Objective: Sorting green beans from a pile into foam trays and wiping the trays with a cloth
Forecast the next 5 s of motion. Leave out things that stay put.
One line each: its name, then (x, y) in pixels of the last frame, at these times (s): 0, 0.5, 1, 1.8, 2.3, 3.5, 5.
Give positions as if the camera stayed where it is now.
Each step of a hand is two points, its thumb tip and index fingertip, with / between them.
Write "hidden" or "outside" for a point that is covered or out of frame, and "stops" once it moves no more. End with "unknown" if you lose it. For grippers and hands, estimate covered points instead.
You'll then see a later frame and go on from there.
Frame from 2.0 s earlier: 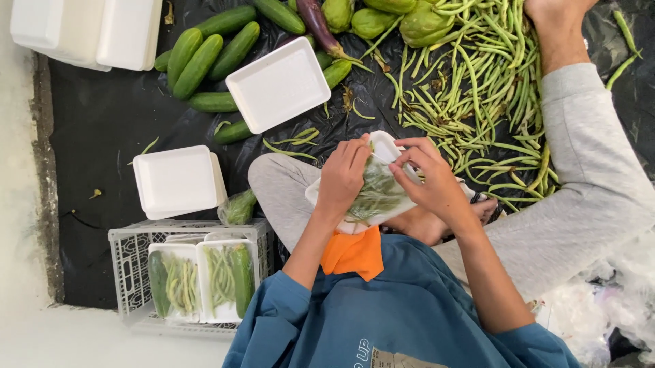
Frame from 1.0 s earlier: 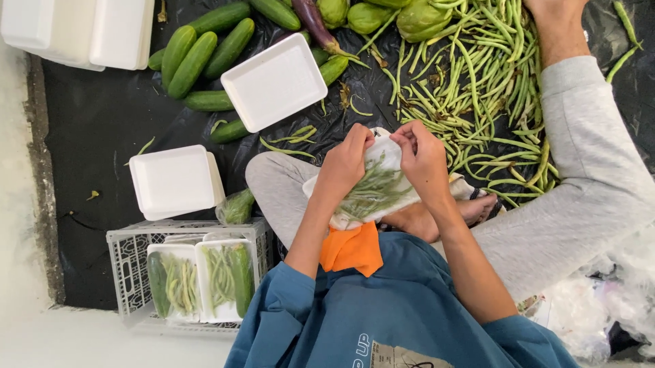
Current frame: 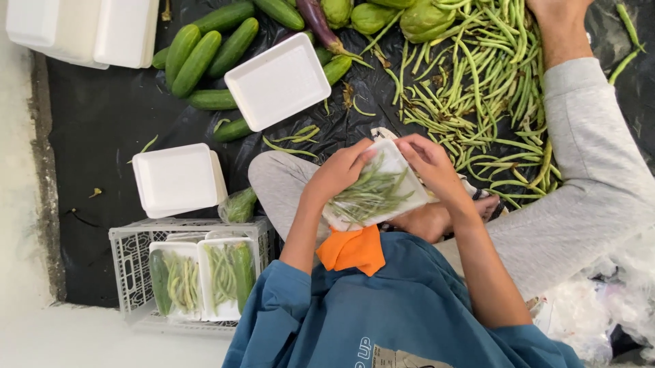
plastic-wrapped foam tray of green beans: (372, 188) (380, 182) (378, 194) (379, 191) (386, 171) (399, 134) (371, 118)
left hand: (369, 152)/(377, 143) (348, 144)/(351, 119) (344, 159)/(347, 134) (344, 161)/(338, 135) (326, 149)/(341, 145) (373, 163)/(359, 134) (345, 156)/(325, 137)
right hand: (401, 144)/(392, 146) (428, 145)/(427, 138) (423, 154)/(419, 144) (427, 149)/(417, 137) (435, 174)/(420, 165) (476, 167)/(451, 147) (418, 182)/(424, 185)

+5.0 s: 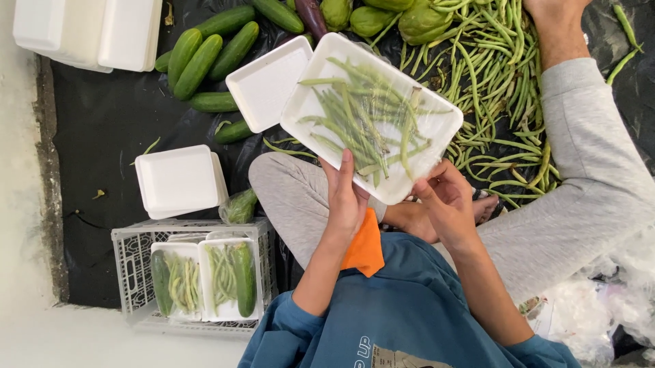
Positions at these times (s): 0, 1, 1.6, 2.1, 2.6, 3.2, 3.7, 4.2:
plastic-wrapped foam tray of green beans: (370, 118) (381, 115) (379, 114) (396, 170) (389, 154) (398, 162) (401, 164) (377, 152)
left hand: (345, 155)/(325, 137) (344, 151)/(341, 134) (341, 151)/(334, 133) (351, 181)/(347, 147) (339, 174)/(329, 136) (391, 185)/(378, 137) (424, 201)/(426, 155) (342, 172)/(342, 153)
right hand: (418, 181)/(424, 184) (399, 203)/(404, 196) (394, 204)/(402, 181) (469, 160)/(462, 107) (440, 174)/(447, 135) (443, 183)/(442, 150) (447, 179)/(446, 149) (454, 166)/(426, 148)

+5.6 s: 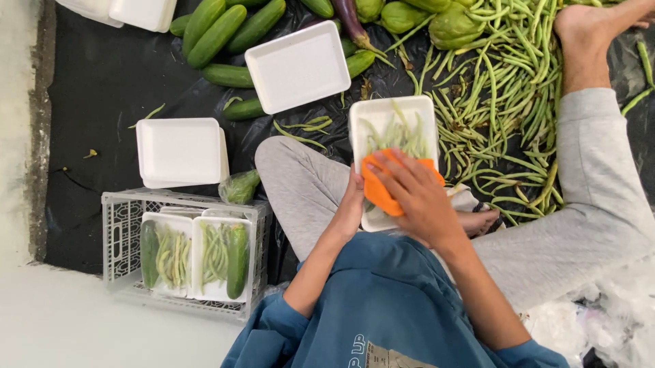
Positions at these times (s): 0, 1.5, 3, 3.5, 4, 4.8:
plastic-wrapped foam tray of green beans: (396, 158) (373, 135) (278, 185) (195, 257) (204, 259) (205, 255)
orange cloth: (394, 182) (410, 217) (422, 187) stops
left hand: (355, 176)/(363, 156) (332, 154)/(339, 137) (241, 190)/(232, 168) (169, 229)/(174, 213) (183, 238)/(185, 233) (186, 232)/(186, 237)
right hand: (388, 190)/(368, 166) (410, 244)/(383, 227) (327, 201)/(331, 169) (258, 254)/(257, 233) (243, 279)/(235, 253) (245, 275)/(237, 267)

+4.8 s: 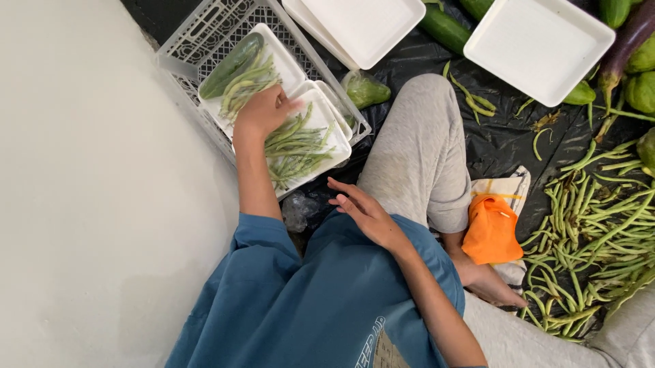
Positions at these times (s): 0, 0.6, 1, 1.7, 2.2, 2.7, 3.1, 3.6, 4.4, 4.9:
plastic-wrapped foam tray of green beans: (297, 141) (296, 164) stops
orange cloth: (491, 230) (491, 230) (491, 230) (473, 229) (549, 272) (526, 257) (522, 223) (555, 224) (562, 248) (486, 243)
empty white foam tray: (538, 45) (538, 45) (538, 45) (559, 160) (572, 249) (520, 225) (520, 197) (528, 249) (549, 291) (517, 238)
left hand: (294, 104)/(284, 108) (427, 109)/(421, 107) (510, 133)/(509, 123) (530, 192)/(528, 191) (522, 219)/(521, 236) (492, 208)/(495, 179) (499, 204)/(493, 178) (510, 231)/(500, 209) (530, 263)/(531, 239) (501, 197)/(501, 198)
right hand: (340, 195)/(328, 179) (421, 184)/(411, 166) (503, 218)/(512, 200) (461, 246)/(474, 233) (578, 282)/(582, 282) (556, 266)/(552, 253) (508, 239)/(526, 232) (532, 226)/(541, 213) (546, 245)/(565, 238) (506, 228)/(507, 222)

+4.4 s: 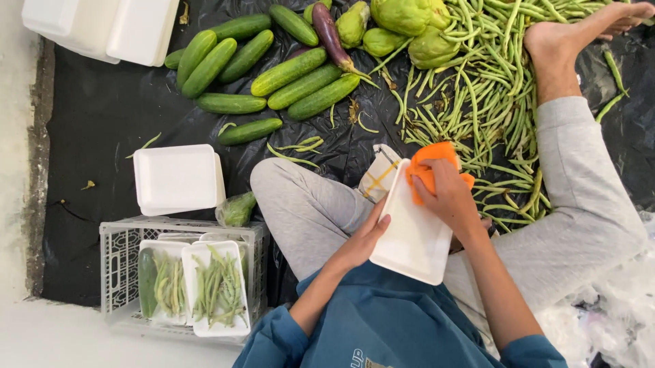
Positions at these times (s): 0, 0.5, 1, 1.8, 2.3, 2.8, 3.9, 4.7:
orange cloth: (436, 169) (393, 212) (385, 179) (380, 185) (404, 185) (395, 175) (421, 175) (394, 176)
empty white foam tray: (416, 223) (393, 196) (395, 194) (395, 200) (387, 205) (390, 198) (389, 206) (389, 192)
left hand: (391, 214)/(392, 192) (351, 183)/(369, 175) (361, 190)/(368, 189) (358, 185)/(372, 185) (363, 188)/(372, 188) (359, 190)/(370, 190) (358, 191)/(364, 185) (356, 187)/(358, 171)
right hand: (415, 181)/(422, 165) (376, 197)/(391, 185) (364, 195)/(365, 180) (365, 192)/(365, 186) (381, 186)/(390, 178) (377, 187)/(388, 172) (404, 174)/(413, 162) (378, 179)/(385, 167)

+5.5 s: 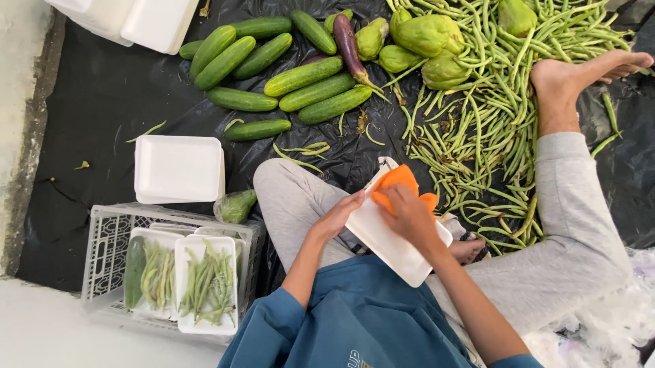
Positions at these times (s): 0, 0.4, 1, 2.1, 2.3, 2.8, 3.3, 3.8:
orange cloth: (399, 189) (398, 190) (420, 190) (393, 201) (394, 207) (419, 198) (416, 205) (387, 222)
empty white foam tray: (397, 227) (397, 236) (408, 222) (396, 224) (395, 227) (402, 238) (393, 230) (383, 225)
left hand: (361, 197)/(366, 191) (365, 192)/(376, 200) (401, 209)/(393, 187) (381, 212)/(368, 177) (378, 214)/(365, 182) (385, 232)/(379, 187) (378, 214)/(371, 175) (363, 193)/(361, 176)
right hand: (379, 208)/(383, 193) (377, 210)/(377, 196) (410, 180)/(420, 175) (383, 213)/(379, 204) (377, 213)/(380, 205) (404, 197)/(410, 187) (395, 216)/(401, 199) (369, 245)/(369, 229)

